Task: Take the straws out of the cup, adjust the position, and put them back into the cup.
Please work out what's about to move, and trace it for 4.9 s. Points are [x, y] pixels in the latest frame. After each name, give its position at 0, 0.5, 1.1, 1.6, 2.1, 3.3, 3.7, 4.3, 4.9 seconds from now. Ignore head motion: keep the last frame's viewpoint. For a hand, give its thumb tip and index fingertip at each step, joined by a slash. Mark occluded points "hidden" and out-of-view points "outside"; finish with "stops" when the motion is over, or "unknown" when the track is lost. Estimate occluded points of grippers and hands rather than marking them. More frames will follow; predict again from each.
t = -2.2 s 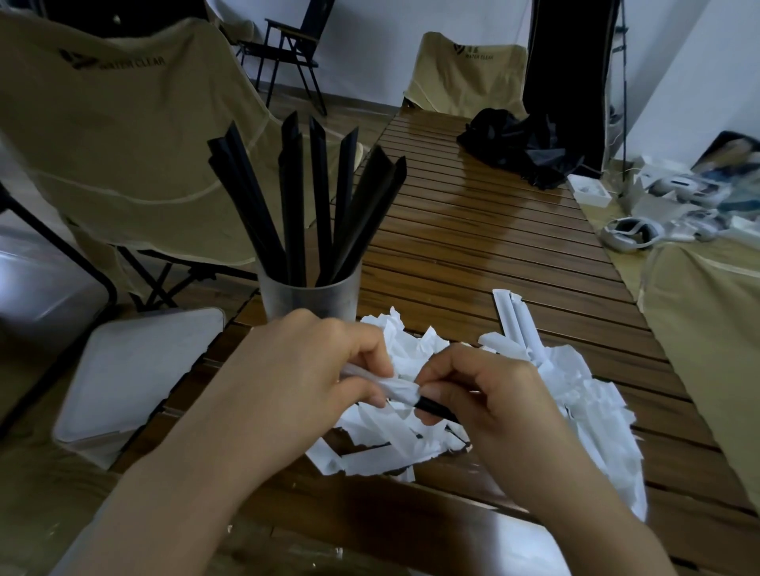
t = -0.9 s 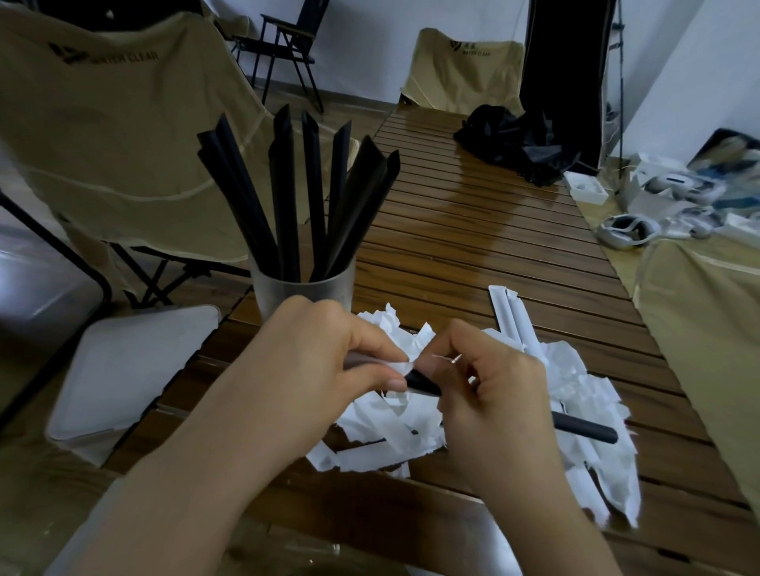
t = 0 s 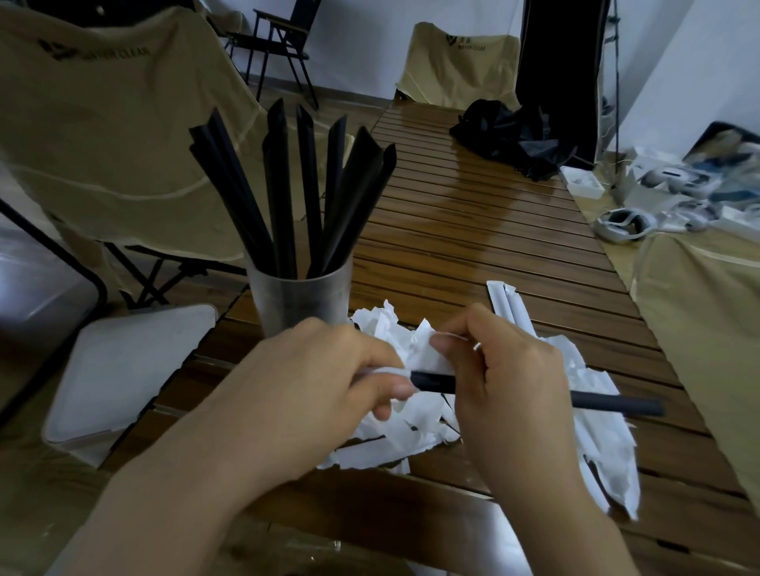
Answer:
black plastic straw: [475, 387] [487, 395] [454, 402] [489, 393] [513, 389] hidden [381, 211] hidden hidden
white paper straw wrapper: [386, 374] [390, 383] [357, 375] [362, 380] [355, 373] hidden hidden hidden hidden
left hand: [424, 370]/[419, 394] [419, 369]/[420, 379] [400, 383]/[388, 363] [373, 369]/[372, 368] [358, 350]/[353, 351] [324, 309]/[273, 287] [343, 315]/[290, 241] [341, 326]/[305, 260] [340, 332]/[292, 249]
right hand: [446, 334]/[437, 347] [451, 335]/[446, 344] [435, 333]/[438, 296] [404, 388]/[386, 385] [425, 381]/[415, 372] unknown

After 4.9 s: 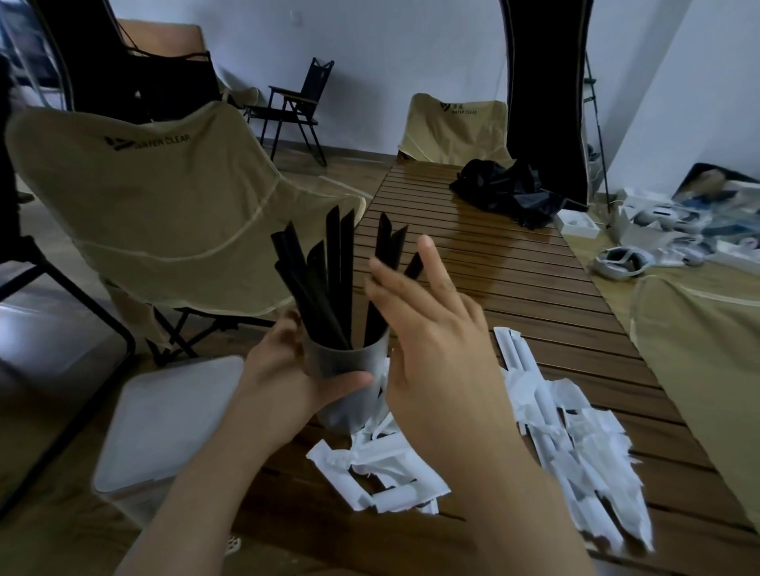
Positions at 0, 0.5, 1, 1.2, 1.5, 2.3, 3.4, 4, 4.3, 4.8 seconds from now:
black straw in white paper wrapper: [532, 422] [532, 422] [532, 422] [551, 440] [546, 444] [543, 442] [517, 438] [420, 440] [419, 429] [401, 426]
left hand: [372, 382]/[327, 311] [381, 382]/[320, 305] [341, 387]/[291, 341] [405, 397]/[404, 359] [467, 475]/[475, 435] [450, 465]/[461, 417] [546, 436]/[548, 398] [522, 404]/[506, 413] [522, 415]/[503, 415] [510, 426]/[493, 423]
right hand: [406, 334]/[368, 267] [501, 400]/[495, 322] [543, 469]/[535, 436] [547, 472]/[531, 436] [543, 453]/[547, 450] [545, 460]/[552, 429] [609, 438]/[615, 445] [550, 410]/[537, 412] [548, 389]/[534, 397] [610, 369]/[600, 376]

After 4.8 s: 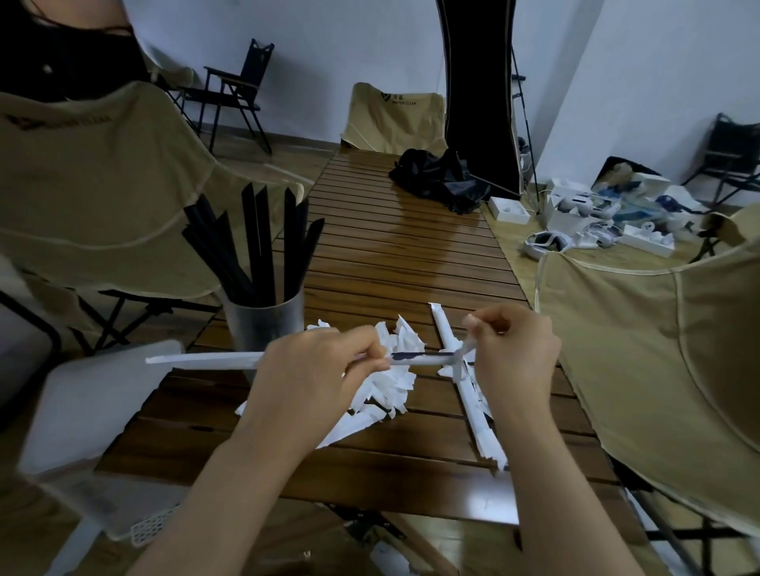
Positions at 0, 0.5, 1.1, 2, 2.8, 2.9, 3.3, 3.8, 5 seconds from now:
black straw in white paper wrapper: [297, 360] [258, 375] [246, 373] [253, 364] [234, 369] [246, 373] [271, 381] [262, 380] [289, 388]
left hand: [391, 358]/[382, 360] [345, 348]/[339, 345] [318, 352]/[330, 337] [336, 339]/[329, 323] [313, 346]/[314, 340] [324, 352]/[323, 339] [348, 365]/[355, 355] [344, 348]/[335, 372] [331, 374]/[327, 379]
right hand: [479, 316]/[470, 321] [480, 341]/[460, 337] [385, 368]/[381, 315] [377, 336]/[380, 382] [422, 356]/[431, 392] [403, 360]/[421, 390] [352, 361]/[344, 366] [367, 351]/[355, 355] [361, 371]/[353, 372]

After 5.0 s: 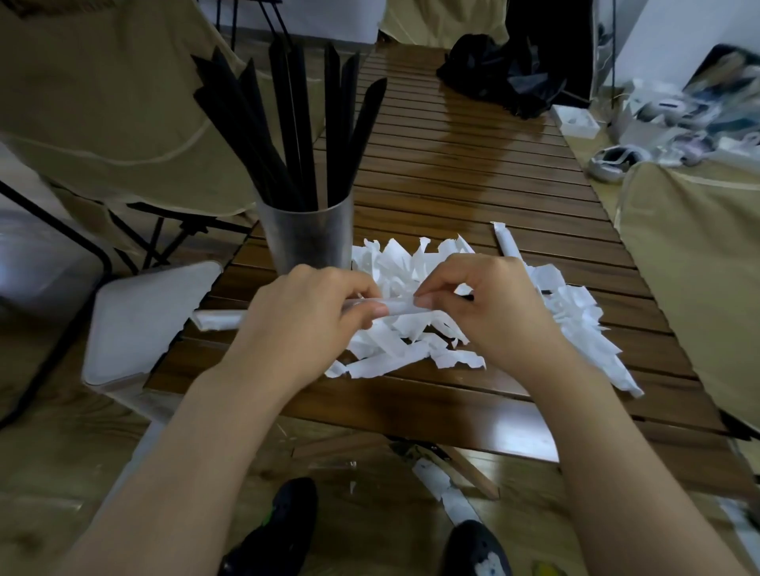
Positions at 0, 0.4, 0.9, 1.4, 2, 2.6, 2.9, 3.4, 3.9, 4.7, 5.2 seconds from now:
black straw in white paper wrapper: [338, 311] [341, 299] [330, 302] [330, 307] [320, 308] [315, 304] [316, 314] [326, 311] [342, 318] [345, 295] [358, 307]
left hand: [388, 296]/[382, 303] [390, 292]/[399, 275] [383, 276]/[389, 270] [391, 277]/[394, 267] [370, 278]/[369, 282] [364, 261]/[357, 287] [363, 266]/[355, 288] [369, 292]/[368, 289] [380, 318]/[392, 297] [408, 296]/[405, 279] [407, 313]/[408, 294]
right hand: [423, 294]/[413, 296] [441, 285]/[426, 296] [430, 279]/[412, 266] [427, 279]/[434, 258] [401, 294]/[395, 280] [401, 284]/[397, 291] [410, 309]/[404, 311] [441, 286]/[449, 303] [410, 301]/[393, 303] [426, 290]/[411, 297] [448, 294]/[430, 295]

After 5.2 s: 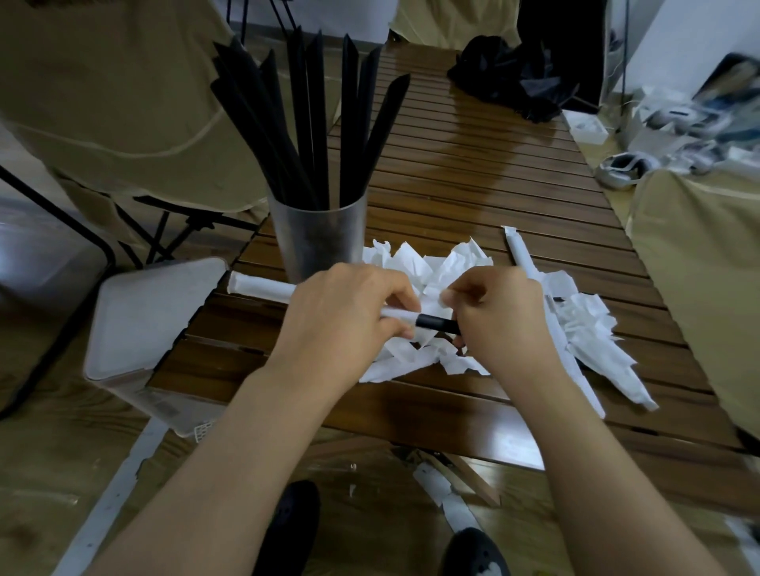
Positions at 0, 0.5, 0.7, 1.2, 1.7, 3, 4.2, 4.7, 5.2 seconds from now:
black straw in white paper wrapper: [368, 310] [385, 319] [380, 319] [378, 308] [381, 305] [398, 312] [427, 318] [422, 313] [416, 315]
left hand: [419, 318]/[421, 298] [424, 322]/[426, 309] [417, 312]/[417, 309] [414, 316]/[416, 299] [410, 315]/[413, 303] [424, 308]/[424, 298] [426, 303]/[424, 281] [421, 317]/[428, 295] [406, 311]/[390, 329]
right hand: [461, 299]/[443, 300] [503, 296]/[477, 291] [493, 295]/[478, 257] [428, 307]/[415, 309] [443, 300]/[424, 309] [464, 279]/[451, 288] [461, 279]/[454, 286] [467, 282]/[462, 292] [430, 294]/[413, 291]

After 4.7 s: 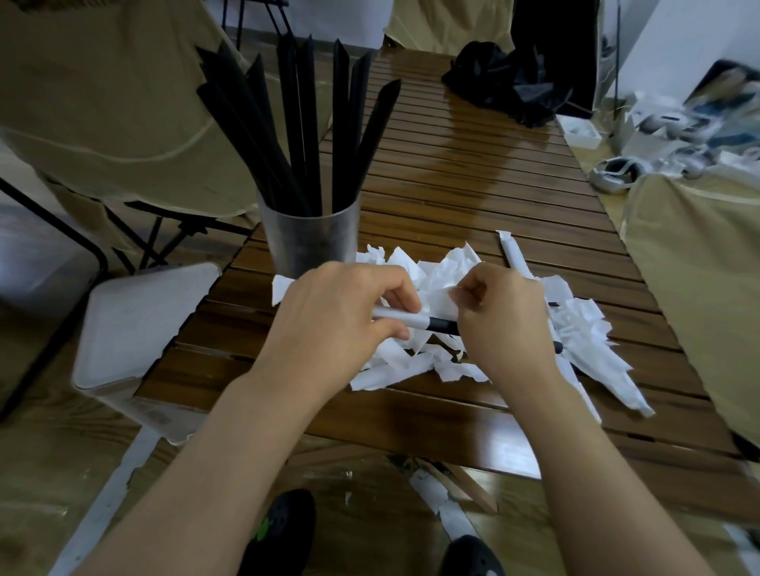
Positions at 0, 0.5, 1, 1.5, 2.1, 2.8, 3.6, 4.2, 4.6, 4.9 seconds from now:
black straw in white paper wrapper: [416, 319] [409, 321] [411, 318] [418, 332] [421, 326] [422, 327] [425, 337] [425, 319] [415, 309] [427, 295]
left hand: [414, 323]/[421, 302] [399, 318]/[384, 336] [391, 306]/[394, 307] [400, 330]/[405, 322] [399, 319]/[392, 337] [400, 328]/[402, 308] [394, 331]/[403, 324] [387, 289]/[394, 304] [389, 284]/[395, 295] [419, 285]/[419, 287]
right hand: [461, 288]/[456, 297] [424, 300]/[407, 297] [415, 327]/[402, 305] [417, 313]/[401, 321] [426, 310]/[414, 317] [426, 310]/[406, 316] [422, 324]/[402, 326] [421, 302]/[415, 316] [414, 294]/[402, 302] [440, 291]/[423, 292]

